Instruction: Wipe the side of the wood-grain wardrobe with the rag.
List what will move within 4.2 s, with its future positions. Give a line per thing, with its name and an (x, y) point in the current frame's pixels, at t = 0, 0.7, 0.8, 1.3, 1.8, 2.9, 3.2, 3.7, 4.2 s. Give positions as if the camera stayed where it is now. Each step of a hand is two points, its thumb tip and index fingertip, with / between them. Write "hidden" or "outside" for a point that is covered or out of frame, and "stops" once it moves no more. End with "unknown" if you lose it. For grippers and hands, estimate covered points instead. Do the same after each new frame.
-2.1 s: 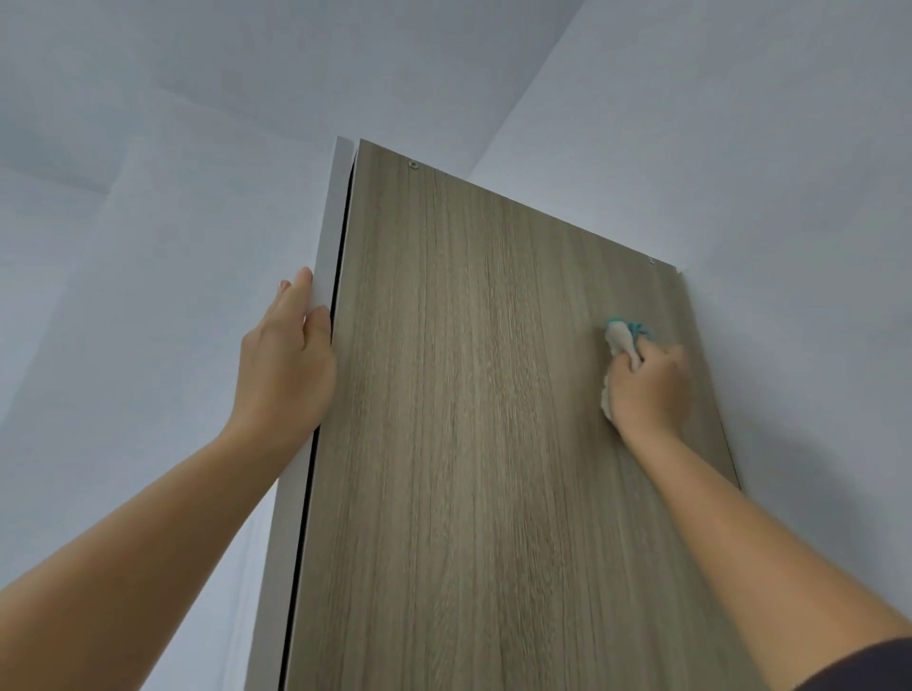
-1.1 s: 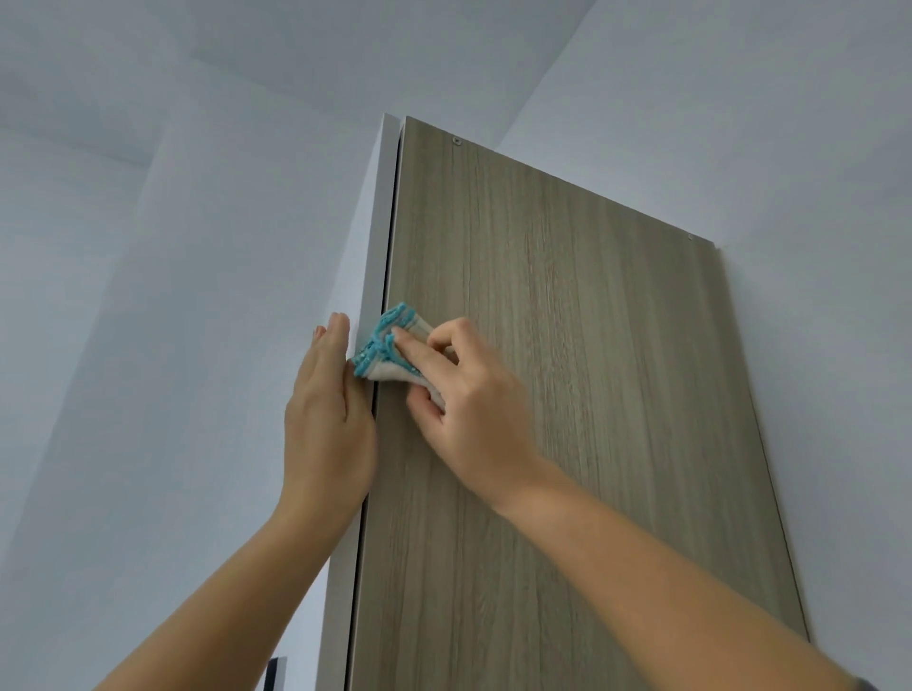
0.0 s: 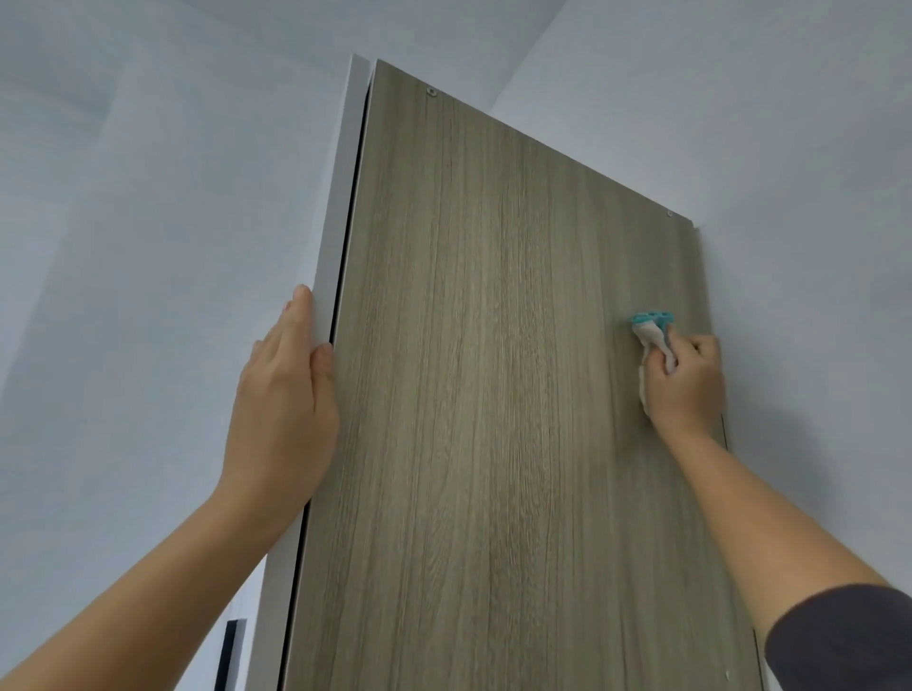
teal and white rag: (653, 336) (695, 384) (679, 382) (558, 371) (303, 409) (585, 426) (674, 446) (715, 469) (539, 473)
left hand: (316, 348)/(300, 284) (318, 348)/(305, 286) (318, 348)/(304, 284) (300, 362)/(290, 295) (295, 474)/(317, 414) (287, 514)/(269, 436) (286, 521)/(270, 433) (285, 517)/(272, 433) (285, 513)/(273, 436)
right hand: (661, 350)/(663, 338) (701, 398)/(697, 404) (687, 401)/(683, 404) (559, 391)/(565, 367) (323, 436)/(326, 380) (592, 447)/(598, 419) (681, 460)/(682, 455) (727, 490)/(721, 494) (543, 502)/(552, 471)

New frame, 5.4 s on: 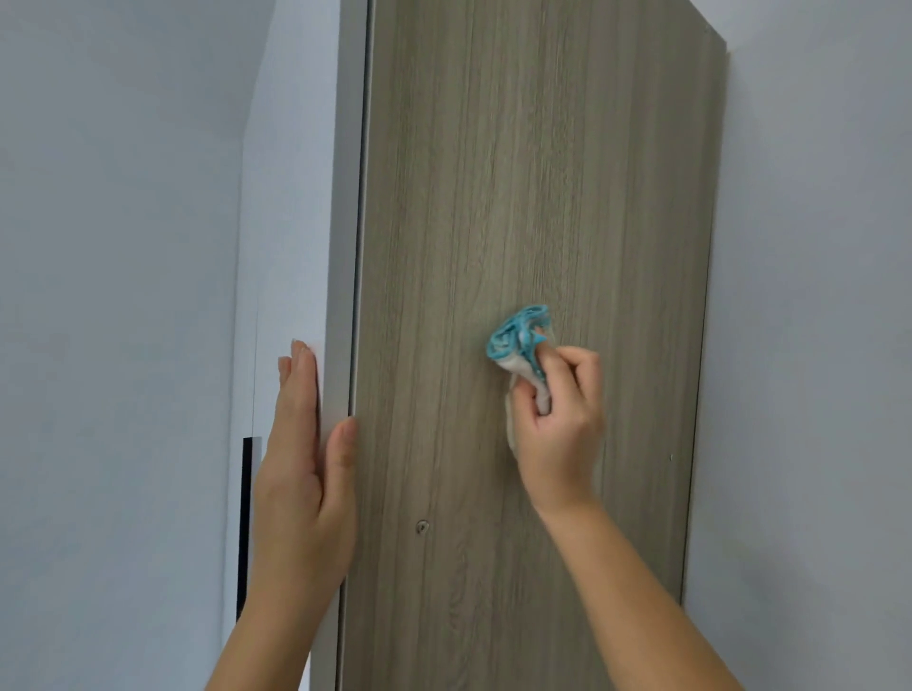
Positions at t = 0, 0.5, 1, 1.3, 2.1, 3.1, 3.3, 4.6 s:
teal and white rag: (519, 346) (678, 364) (686, 385) (606, 395) (349, 530) (695, 440) (688, 453) (390, 659)
left hand: (346, 422)/(303, 346) (347, 422)/(305, 344) (342, 426)/(301, 350) (328, 425)/(295, 357) (301, 561)/(292, 492) (319, 564)/(296, 490) (321, 561)/(297, 490) (294, 659)/(297, 585)
right hand: (532, 373)/(537, 346) (681, 382)/(690, 373) (696, 400)/(697, 391) (612, 417)/(616, 398) (381, 550)/(372, 497) (699, 455)/(715, 441) (686, 464)/(702, 454) (408, 681)/(412, 641)

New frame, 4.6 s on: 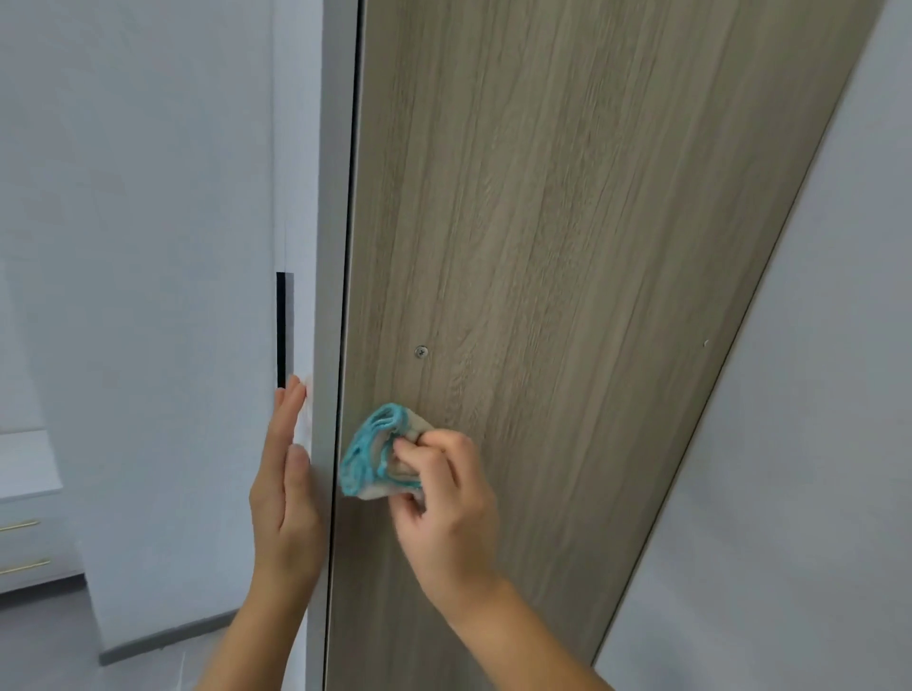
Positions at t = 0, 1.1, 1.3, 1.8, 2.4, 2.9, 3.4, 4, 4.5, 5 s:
teal and white rag: (380, 454) (697, 412) (651, 433) (394, 504) (436, 498) (626, 467) (675, 473) (486, 528) (330, 612) (461, 533)
left hand: (298, 439)/(302, 383) (323, 448)/(308, 390) (325, 446)/(305, 389) (323, 450)/(308, 389) (321, 482)/(295, 424) (316, 564)/(291, 509) (324, 591)/(298, 538) (318, 618)/(296, 587) (316, 609)/(302, 577) (314, 619)/(295, 593)
right hand: (396, 475)/(401, 444) (695, 425)/(707, 417) (648, 449)/(659, 440) (395, 526)/(405, 507) (445, 519)/(452, 490) (627, 482)/(635, 474) (673, 485)/(686, 474) (487, 545)/(494, 527) (351, 621)/(343, 603) (468, 548)/(475, 531)

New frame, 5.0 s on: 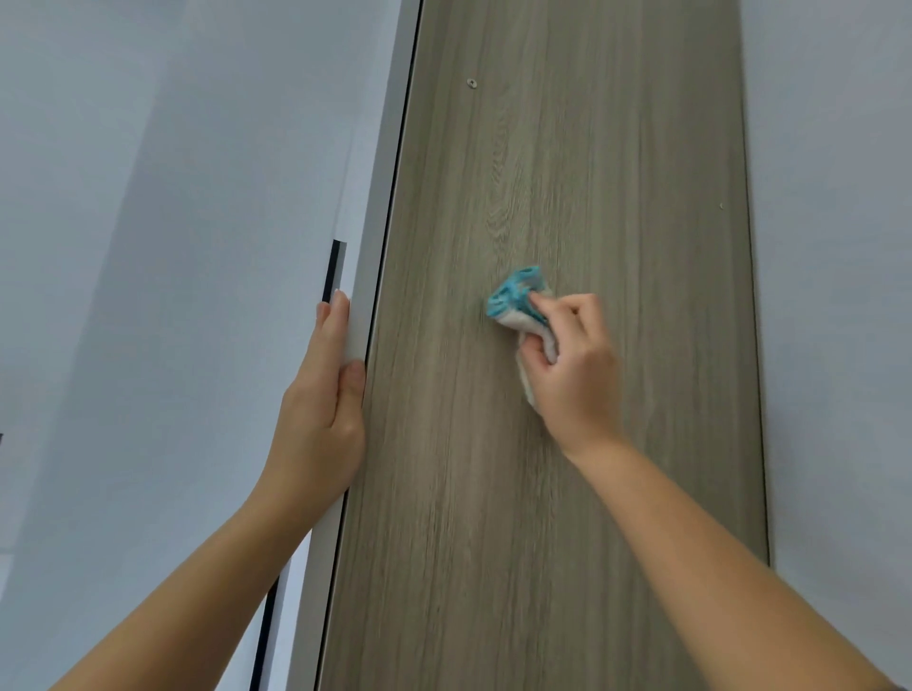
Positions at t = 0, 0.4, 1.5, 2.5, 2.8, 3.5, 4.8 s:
teal and white rag: (519, 305) (737, 374) (577, 349) (431, 411) (601, 401) (757, 460) (381, 570)
left hand: (350, 362)/(338, 294) (348, 362)/(338, 294) (349, 364)/(344, 301) (340, 403)/(335, 341) (339, 433)/(328, 362) (338, 436)/(329, 367) (326, 455)/(322, 390)
right hand: (529, 334)/(534, 297) (745, 393)/(750, 380) (586, 383)/(592, 344) (445, 433)/(444, 390) (607, 426)/(613, 397) (765, 476)/(782, 453) (386, 572)/(386, 542)

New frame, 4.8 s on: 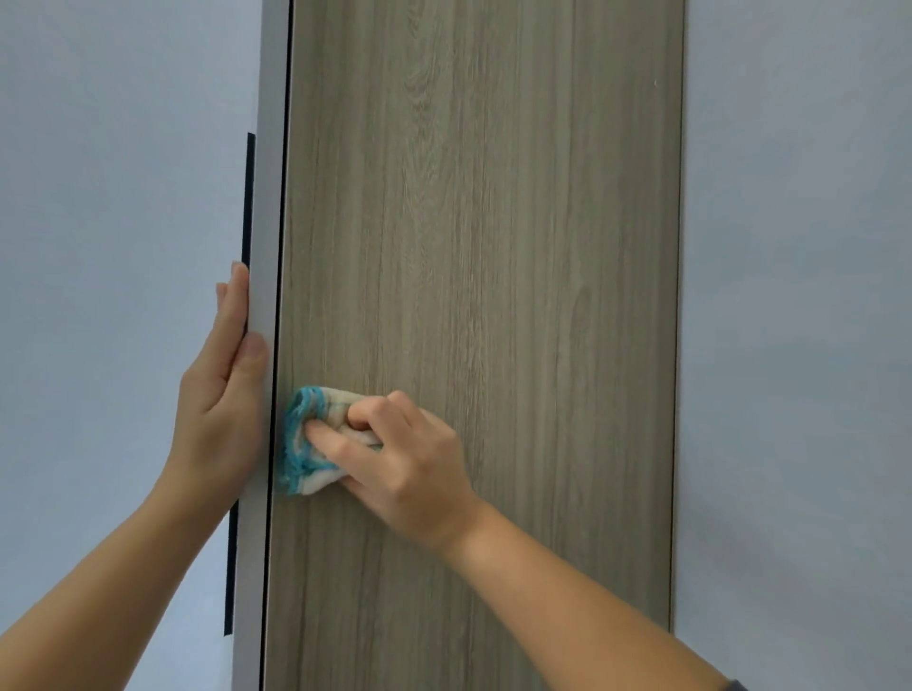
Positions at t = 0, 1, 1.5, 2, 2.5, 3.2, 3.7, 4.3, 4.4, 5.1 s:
teal and white rag: (319, 436) (662, 380) (619, 406) (463, 416) (455, 419) (304, 489) (374, 503) (657, 452) (673, 459) (494, 519)
left hand: (251, 337)/(237, 272) (256, 390)/(230, 318) (259, 391)/(238, 318) (257, 395)/(236, 321) (260, 397)/(244, 325) (257, 398)/(234, 327) (255, 435)/(238, 365) (257, 435)/(238, 364) (259, 438)/(240, 368) (257, 491)/(229, 412)
right hand: (325, 439)/(320, 411) (663, 401)/(678, 381) (621, 426)/(632, 403) (469, 441)/(470, 408) (460, 442)/(463, 406) (304, 507)/(311, 478) (373, 514)/(382, 487) (655, 470)/(675, 454) (670, 480)/(690, 459) (492, 549)/(505, 507)

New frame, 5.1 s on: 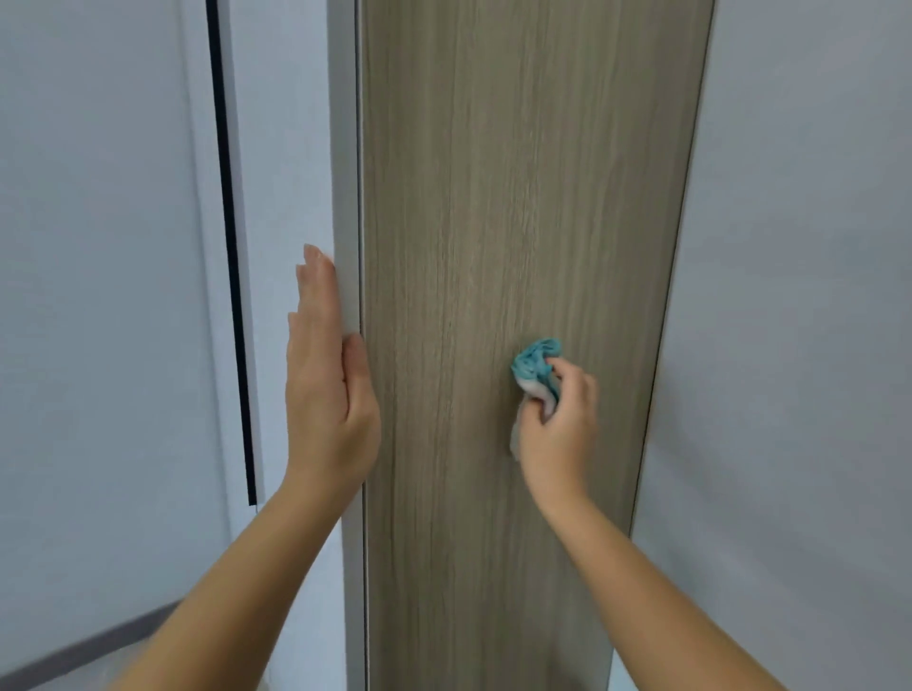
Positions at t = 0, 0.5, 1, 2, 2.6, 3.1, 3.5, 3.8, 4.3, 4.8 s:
teal and white rag: (536, 375) (399, 446) (584, 406) (631, 401) (427, 502) (494, 544) (611, 480) (644, 447) (606, 444) (389, 627)
left hand: (347, 342)/(313, 261) (344, 374)/(325, 299) (349, 376)/(308, 304) (357, 376)/(320, 301) (349, 382)/(312, 322) (354, 509)/(316, 454) (352, 508)/(316, 454) (352, 509)/(316, 454) (355, 511)/(317, 454) (347, 521)/(323, 454)
right hand: (535, 399)/(546, 364) (409, 484)/(406, 442) (588, 422)/(591, 397) (629, 419)/(635, 401) (429, 533)/(435, 496) (497, 564)/(501, 533) (610, 492)/(617, 476) (641, 454)/(655, 443) (606, 456)/(612, 437) (401, 644)/(395, 607)

